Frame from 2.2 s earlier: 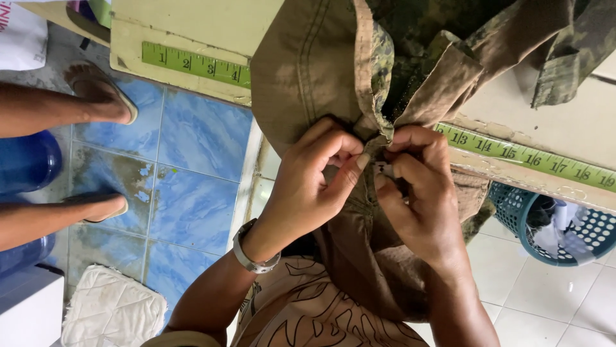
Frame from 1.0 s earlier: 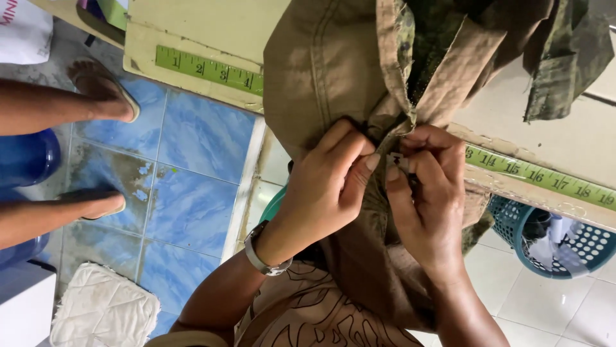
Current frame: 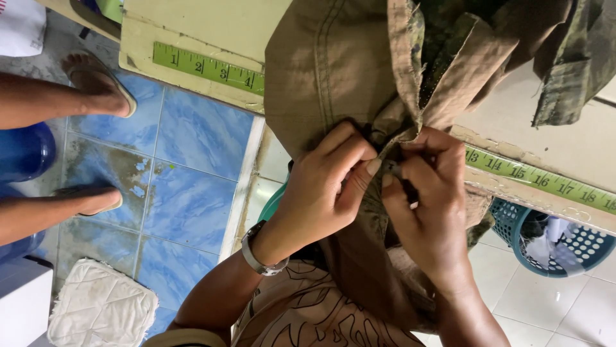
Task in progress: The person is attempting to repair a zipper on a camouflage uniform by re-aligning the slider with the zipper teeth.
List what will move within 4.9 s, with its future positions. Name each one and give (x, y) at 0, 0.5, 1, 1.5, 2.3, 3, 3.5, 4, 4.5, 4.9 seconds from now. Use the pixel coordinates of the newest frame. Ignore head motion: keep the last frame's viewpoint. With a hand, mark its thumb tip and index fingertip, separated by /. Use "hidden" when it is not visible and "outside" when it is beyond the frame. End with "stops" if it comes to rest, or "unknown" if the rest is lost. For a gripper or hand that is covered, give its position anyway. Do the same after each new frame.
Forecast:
camouflage trousers with brown inside: (402, 125) (403, 125) (403, 125) (404, 128) (401, 131) (401, 132) (399, 123) (410, 126) (406, 120) (407, 113)
small metal razor blade: (393, 171) (395, 169) (396, 171) (404, 174) (388, 185) (383, 188) (415, 160) (418, 172) (401, 176) (398, 182)
left hand: (373, 159)/(365, 170) (374, 161)/(366, 171) (373, 161)/(366, 170) (384, 178)/(369, 170) (366, 182)/(364, 188) (366, 182)/(361, 188) (376, 191)/(373, 192) (386, 175)/(379, 185) (371, 179)/(369, 181) (373, 177)/(369, 183)
right hand: (393, 177)/(398, 184) (394, 175)/(399, 184) (391, 179)/(402, 192) (405, 175)/(408, 185) (390, 190)/(393, 198) (385, 197)/(394, 207) (418, 161)/(413, 164) (423, 173)/(414, 177) (404, 182)/(409, 189) (400, 184)/(403, 186)

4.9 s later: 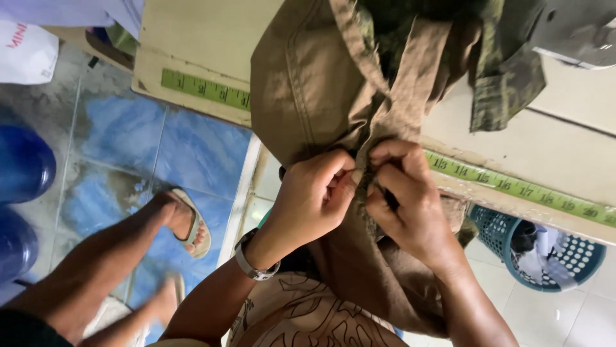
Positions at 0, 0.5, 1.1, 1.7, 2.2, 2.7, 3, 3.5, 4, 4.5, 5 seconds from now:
camouflage trousers with brown inside: (377, 123) (405, 106) (416, 131) (415, 114) (427, 121) (422, 116) (420, 124) (424, 134) (412, 142) (397, 132) (417, 153)
small metal razor blade: (373, 183) (412, 167) (446, 173) (433, 172) (465, 142) (444, 139) (450, 143) (465, 151) (446, 166) (486, 148) (509, 163)
left hand: (351, 179)/(347, 183) (382, 170)/(360, 173) (392, 178)/(388, 182) (389, 173)/(383, 165) (395, 173)/(397, 182) (378, 181)/(377, 193) (385, 180)/(391, 179) (386, 180)/(388, 183) (363, 183)/(363, 184) (323, 159)/(328, 166) (394, 222)/(411, 208)
right hand: (375, 184)/(378, 186) (413, 167)/(409, 177) (443, 182)/(444, 188) (439, 169)/(421, 166) (472, 147)/(449, 151) (447, 145)/(443, 159) (452, 146)/(444, 169) (472, 149)/(460, 171) (435, 171)/(433, 173) (491, 157)/(473, 159) (515, 167)/(495, 175)

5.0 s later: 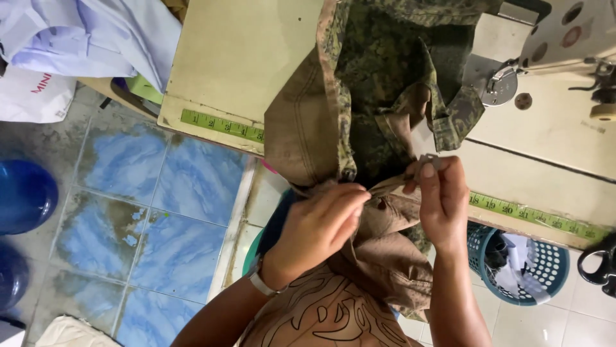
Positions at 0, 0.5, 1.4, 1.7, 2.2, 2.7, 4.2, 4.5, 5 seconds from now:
camouflage trousers with brown inside: (368, 159) (373, 169) (362, 155) (378, 163) (395, 140) (383, 132) (386, 113) (389, 112) (391, 110)
small metal razor blade: (427, 164) (442, 144) hidden hidden (452, 123) (404, 167) (386, 135) stops
left hand: (355, 206)/(365, 196) (345, 259)/(348, 238) (317, 250)/(315, 223) (322, 215)/(342, 213) (349, 212)/(338, 189) (362, 139)/(362, 146) (371, 130)/(374, 131) stops
right hand: (431, 166)/(421, 172) (443, 147)/(435, 159) (394, 82)/(391, 78) (454, 52)/(451, 45) (452, 125)/(434, 131) (413, 168)/(407, 175) (391, 135)/(391, 149) stops

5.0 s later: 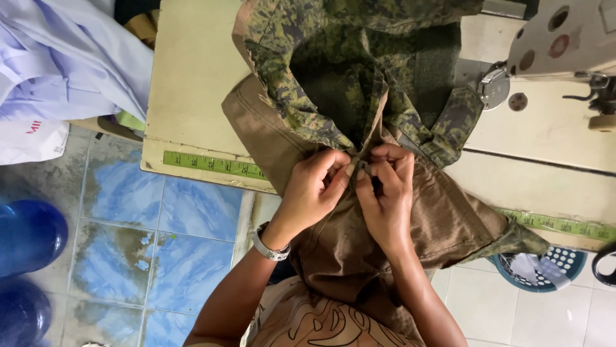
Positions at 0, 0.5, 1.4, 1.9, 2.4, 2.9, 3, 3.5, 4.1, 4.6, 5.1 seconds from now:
small metal razor blade: (363, 169) (391, 170) (365, 161) (362, 161) (363, 159) (368, 164) (368, 162) (388, 162) (365, 176) (359, 178) (357, 182)
left hand: (351, 166)/(354, 167) (362, 163)/(352, 159) (345, 158)/(347, 158) (346, 158)/(347, 158) (344, 161)/(346, 160) (341, 160)/(342, 158) (340, 160)/(341, 158) (357, 170)/(346, 166) (350, 166)/(342, 177) (347, 166)/(340, 179) (346, 166)/(339, 181)
right hand: (365, 170)/(370, 186) (395, 168)/(389, 171) (370, 160)/(367, 168) (364, 162)/(364, 171) (364, 162)/(364, 173) (364, 162)/(366, 173) (365, 161)/(366, 173) (390, 160)/(384, 150) (366, 177)/(363, 188) (361, 180)/(364, 192) (357, 182)/(361, 193)

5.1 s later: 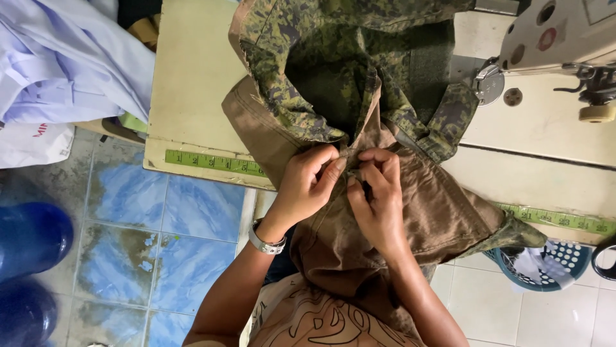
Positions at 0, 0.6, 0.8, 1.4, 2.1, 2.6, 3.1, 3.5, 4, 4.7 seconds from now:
small metal razor blade: (354, 175) (366, 181) (357, 177) (351, 178) (350, 184) (360, 183) (350, 188) (343, 189) (343, 191) (351, 189)
left hand: (343, 160)/(337, 175) (347, 173)/(338, 179) (344, 170)/(339, 178) (345, 169)/(339, 179) (340, 168)/(335, 181) (344, 174)/(339, 180) (335, 178)/(335, 187) (333, 178)/(334, 187) (332, 179)/(332, 190) (333, 183)/(333, 182)
right hand: (354, 175)/(358, 186) (368, 181)/(362, 180) (359, 179)/(358, 189) (350, 180)/(355, 191) (349, 184)/(352, 198) (358, 183)/(357, 190) (350, 189)/(350, 200) (341, 192)/(347, 204) (341, 191)/(346, 205) (349, 188)/(349, 197)

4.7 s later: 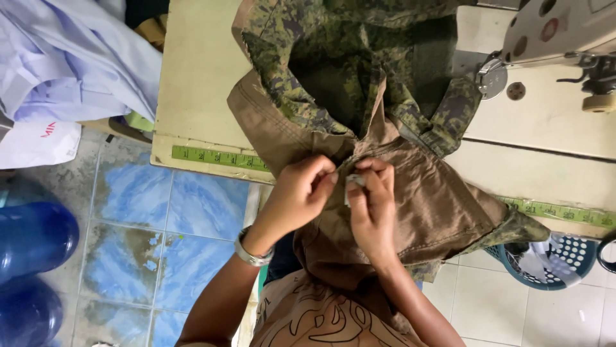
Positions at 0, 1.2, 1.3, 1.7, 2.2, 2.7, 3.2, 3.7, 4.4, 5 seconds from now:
small metal razor blade: (354, 183) (344, 186) (346, 186) (349, 188) (357, 191) (345, 188) (341, 187) (349, 187) (379, 177) (382, 180)
right hand: (353, 182)/(353, 191) (342, 185)/(349, 202) (344, 186)/(351, 201) (347, 188)/(350, 201) (354, 194)/(347, 189) (343, 190)/(345, 202) (340, 190)/(341, 205) (348, 185)/(344, 196) (381, 175)/(371, 180) (385, 179)/(378, 190)

